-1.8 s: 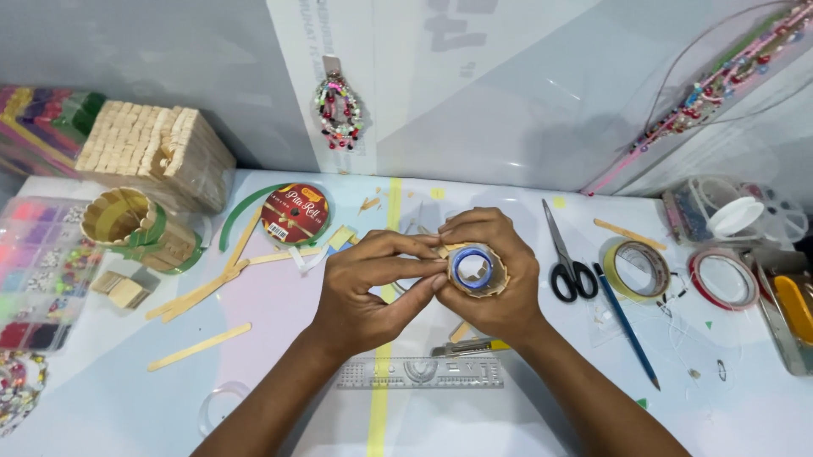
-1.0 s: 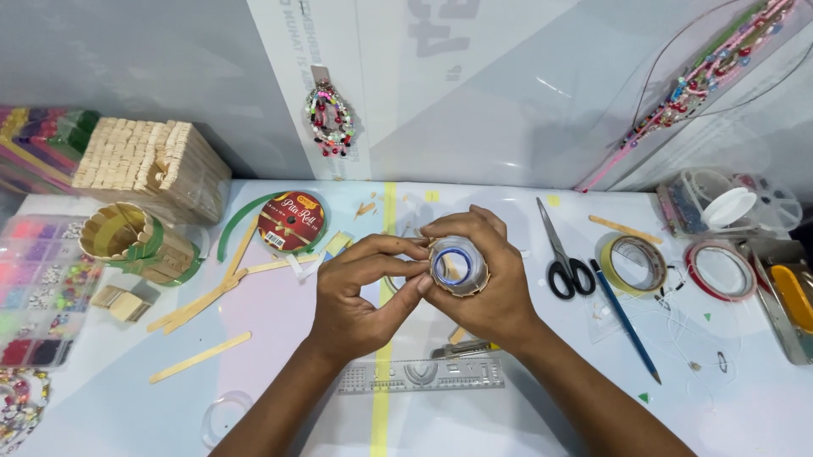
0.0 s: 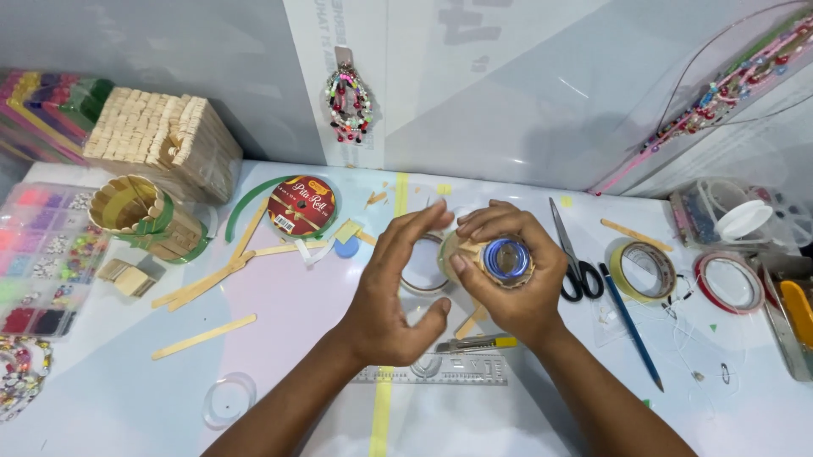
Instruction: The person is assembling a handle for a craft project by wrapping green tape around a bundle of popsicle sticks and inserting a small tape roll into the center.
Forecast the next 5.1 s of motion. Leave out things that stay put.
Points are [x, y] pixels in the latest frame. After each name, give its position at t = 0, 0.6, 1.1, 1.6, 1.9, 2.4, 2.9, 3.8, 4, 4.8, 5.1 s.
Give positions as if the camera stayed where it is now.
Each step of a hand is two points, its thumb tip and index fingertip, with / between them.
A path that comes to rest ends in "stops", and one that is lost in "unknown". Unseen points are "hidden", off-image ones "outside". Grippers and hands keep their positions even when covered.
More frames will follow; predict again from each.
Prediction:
plastic bottle covered in popsicle sticks with blue neck and green band: [489, 259] [492, 261] [489, 259] [460, 271] [457, 281] [443, 300] [436, 297] [427, 304] [426, 307] [419, 300] [418, 298]
left hand: [443, 300]/[440, 206] [450, 288]/[400, 183] [459, 291]/[416, 205] [477, 329]/[432, 209] [468, 316]/[419, 206] [462, 314]/[436, 220] [466, 309]/[451, 263] [465, 313]/[458, 280] [470, 319]/[457, 283] [457, 312]/[446, 274] [456, 309]/[445, 266]
right hand: [455, 254]/[473, 243] [498, 220]/[496, 219] [486, 221]/[484, 213] [429, 273]/[441, 246] [410, 295]/[428, 268] [401, 320]/[417, 286] [416, 361]/[444, 198] [455, 294]/[452, 264] [451, 298]/[451, 267] [457, 288]/[454, 266] [459, 294]/[457, 274]

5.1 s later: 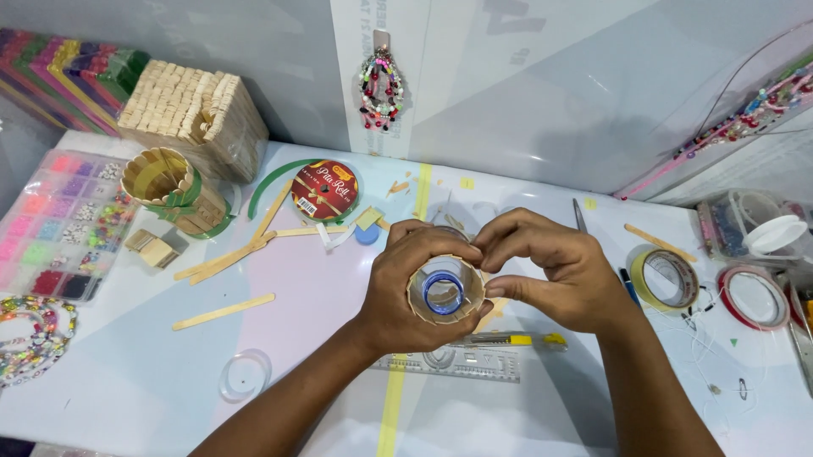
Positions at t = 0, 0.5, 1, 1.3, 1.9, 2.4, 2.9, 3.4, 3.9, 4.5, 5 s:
plastic bottle covered in popsicle sticks with blue neck and green band: [445, 289] [439, 280] [436, 277] [435, 275] [433, 277] [433, 276] [436, 281] [439, 285] [438, 283] stops
left hand: [483, 303]/[476, 258] [482, 288]/[461, 248] [476, 285]/[455, 245] [469, 283]/[455, 243] [477, 288]/[452, 245] [478, 285]/[453, 245] [469, 284]/[459, 249] [476, 290]/[464, 252] [477, 291]/[462, 249] [469, 285]/[459, 250] [468, 287]/[458, 249]
right hand: [486, 288]/[485, 268] [485, 293]/[491, 268] [462, 304]/[458, 298] [456, 301]/[456, 294] [467, 294]/[463, 286] [464, 295]/[460, 288] [477, 297]/[466, 288] [482, 287]/[475, 289] [484, 289]/[480, 286] [486, 281]/[469, 284] [476, 288]/[466, 284]

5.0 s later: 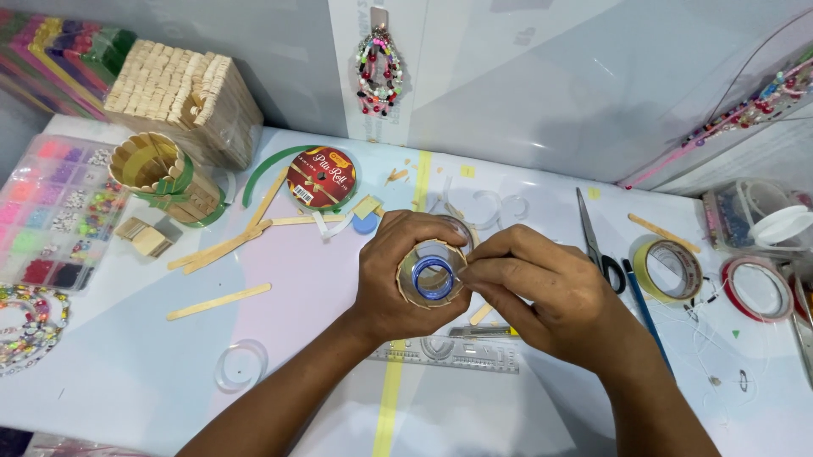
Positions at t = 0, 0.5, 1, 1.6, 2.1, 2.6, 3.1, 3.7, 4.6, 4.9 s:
plastic bottle covered in popsicle sticks with blue neck and green band: [431, 273] [431, 275] [432, 277] [433, 275] [435, 280] [435, 281] [436, 284] stops
left hand: [467, 279]/[457, 241] [476, 279]/[457, 243] [469, 282]/[461, 244] [468, 281]/[460, 244] [472, 282]/[461, 248] [474, 285]/[462, 248] [475, 289]/[463, 254] [478, 291]/[466, 258] [474, 291]/[466, 264] [471, 294]/[462, 264]
right hand: [476, 281]/[465, 276] [484, 271]/[466, 265] [479, 290]/[468, 279] [480, 279]/[468, 281] [489, 270]/[472, 276] [487, 270]/[471, 275] [473, 281]/[480, 274] [476, 280]/[475, 271] [475, 283]/[472, 280] [472, 289]/[471, 277]

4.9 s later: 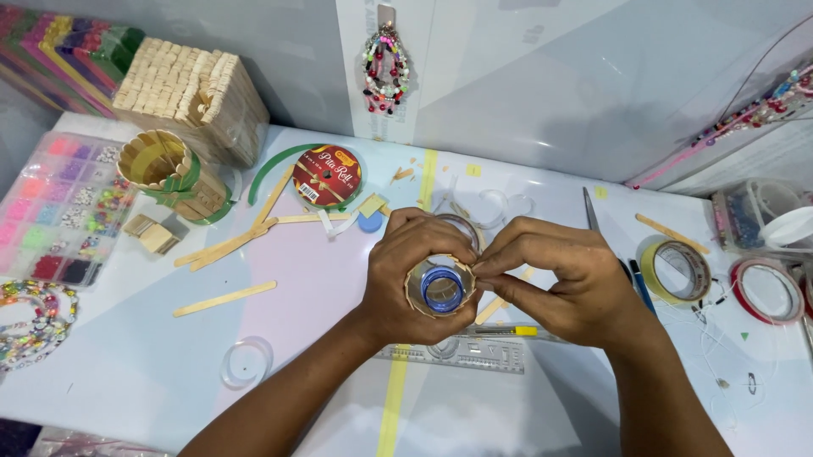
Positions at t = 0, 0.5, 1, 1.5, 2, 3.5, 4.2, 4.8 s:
plastic bottle covered in popsicle sticks with blue neck and green band: [440, 286] [438, 285] [433, 277] [421, 268] [418, 267] [421, 278] stops
left hand: [476, 292]/[468, 263] [475, 286]/[467, 267] [476, 285]/[456, 258] [449, 263]/[440, 242] [446, 262]/[437, 240] [455, 267]/[446, 248] stops
right hand: [478, 288]/[476, 276] [478, 286]/[476, 276] [463, 308]/[469, 265] [433, 297]/[451, 245] [428, 299]/[448, 246] [461, 264]/[450, 258] [462, 265]/[454, 267] [463, 267]/[449, 258]

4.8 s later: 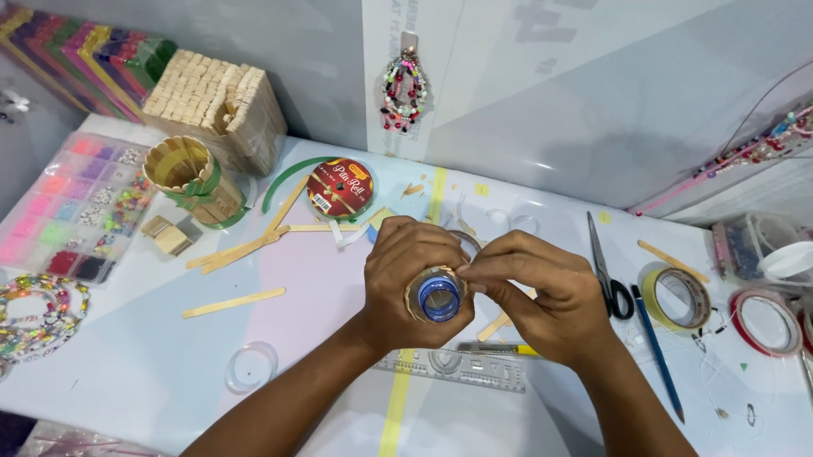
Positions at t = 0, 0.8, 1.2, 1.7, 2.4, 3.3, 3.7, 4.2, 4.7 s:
left hand: [471, 283]/[461, 267] [475, 285]/[465, 265] [477, 289]/[467, 270] [477, 291]/[469, 271] [477, 291]/[469, 263] [478, 296]/[470, 274] [477, 295]/[470, 278] [482, 299]/[476, 281] [484, 301]/[477, 285]
right hand: [474, 282]/[461, 272] [474, 279]/[469, 272] [474, 279]/[460, 268] [474, 281]/[460, 270] [473, 282]/[459, 272] [475, 282]/[470, 281] [475, 281]/[470, 281] [477, 283]/[472, 285] [479, 289]/[473, 289]

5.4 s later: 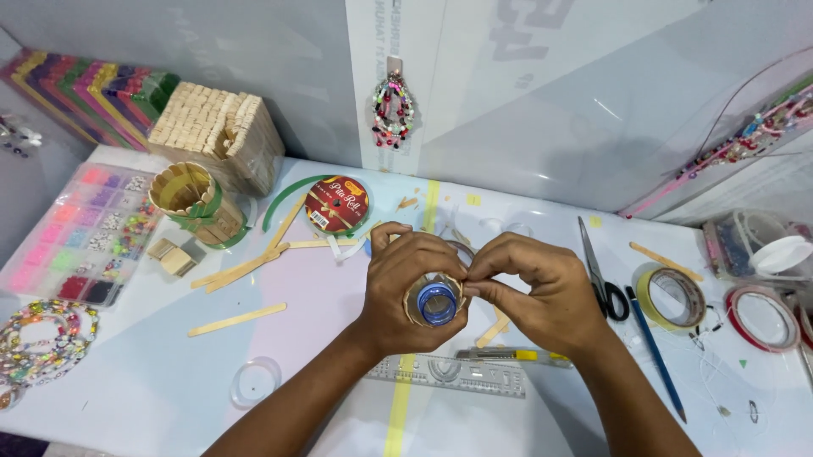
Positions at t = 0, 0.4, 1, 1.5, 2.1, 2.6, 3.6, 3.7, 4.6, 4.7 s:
left hand: [469, 296]/[465, 282] [457, 282]/[450, 264] [461, 284]/[462, 244] [459, 287]/[460, 264] [461, 288]/[462, 265] [464, 287]/[466, 261] [463, 293]/[465, 247] [462, 291]/[465, 246] [467, 295]/[463, 227] [469, 292]/[467, 230]
right hand: [471, 286]/[473, 279] [461, 277]/[447, 267] [462, 277]/[453, 267] [463, 278]/[454, 273] [474, 282]/[462, 267] [469, 278]/[453, 268] [468, 283]/[458, 265] [469, 283]/[456, 263] [454, 279]/[450, 265] [455, 279]/[448, 275]

